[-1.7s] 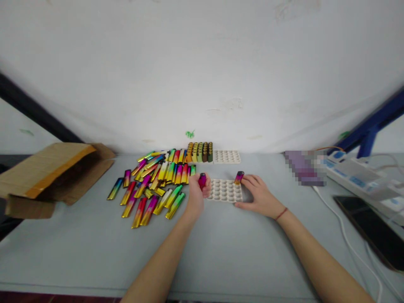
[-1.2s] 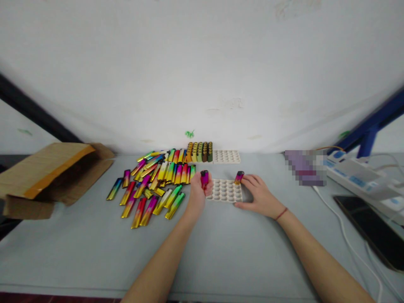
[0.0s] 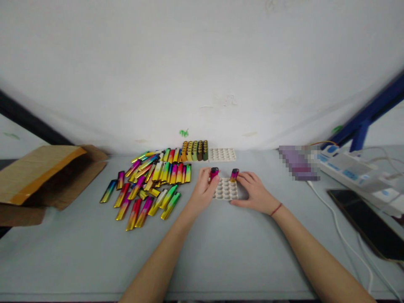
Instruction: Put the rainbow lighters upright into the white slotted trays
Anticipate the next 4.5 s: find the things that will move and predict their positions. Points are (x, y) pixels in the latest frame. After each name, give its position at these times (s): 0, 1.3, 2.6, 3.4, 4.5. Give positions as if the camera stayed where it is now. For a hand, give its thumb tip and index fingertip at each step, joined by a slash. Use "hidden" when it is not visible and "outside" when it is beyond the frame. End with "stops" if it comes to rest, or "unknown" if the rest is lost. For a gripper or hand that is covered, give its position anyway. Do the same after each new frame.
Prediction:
purple-gold rainbow lighter: (214, 176) (232, 177) stops
green-gold rainbow lighter: (170, 205) (170, 205) (181, 203) (195, 172) (192, 176)
left hand: (219, 177)/(219, 173) (236, 181)/(232, 177) (180, 205)/(182, 199) (195, 160)/(198, 176) (190, 167)/(194, 182)

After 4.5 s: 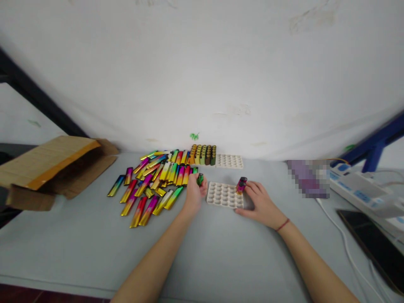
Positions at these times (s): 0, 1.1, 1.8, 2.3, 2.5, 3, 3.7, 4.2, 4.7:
green-gold rainbow lighter: (200, 180) (239, 194) (241, 193) stops
green-gold rainbow lighter: (174, 198) (174, 198) (174, 198) (175, 198) (176, 198) (177, 199) (207, 184) (205, 181) (200, 182)
left hand: (199, 170)/(201, 185) (238, 195)/(244, 190) (236, 193)/(238, 192) (200, 181)/(198, 185) (184, 186)/(179, 189) (181, 193)/(176, 195) (212, 177)/(207, 181) (204, 168)/(207, 174) (197, 173)/(201, 184)

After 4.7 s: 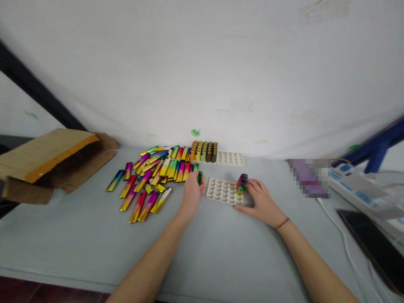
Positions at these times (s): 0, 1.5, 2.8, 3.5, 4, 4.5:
green-gold rainbow lighter: (200, 178) (197, 172) (241, 193) stops
silver-gold lighter: (162, 200) (162, 200) (162, 200) (162, 200) (162, 200) (173, 194)
left hand: (198, 170)/(201, 180) (202, 169)/(205, 172) (238, 196)/(242, 189) (213, 188)/(216, 186) (170, 194)/(163, 196) unknown

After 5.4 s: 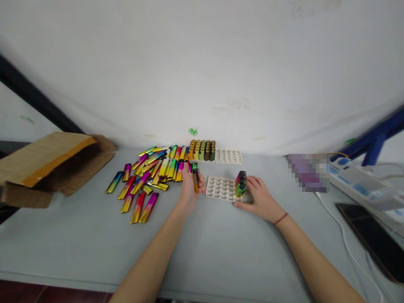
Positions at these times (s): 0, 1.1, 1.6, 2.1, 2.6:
silver-gold lighter: (196, 179) (195, 180) (201, 179) (231, 191) (235, 195)
left hand: (188, 159)/(199, 179) (193, 166)/(197, 185) (198, 168)/(206, 180) (234, 192)/(235, 187) (239, 198)/(240, 192)

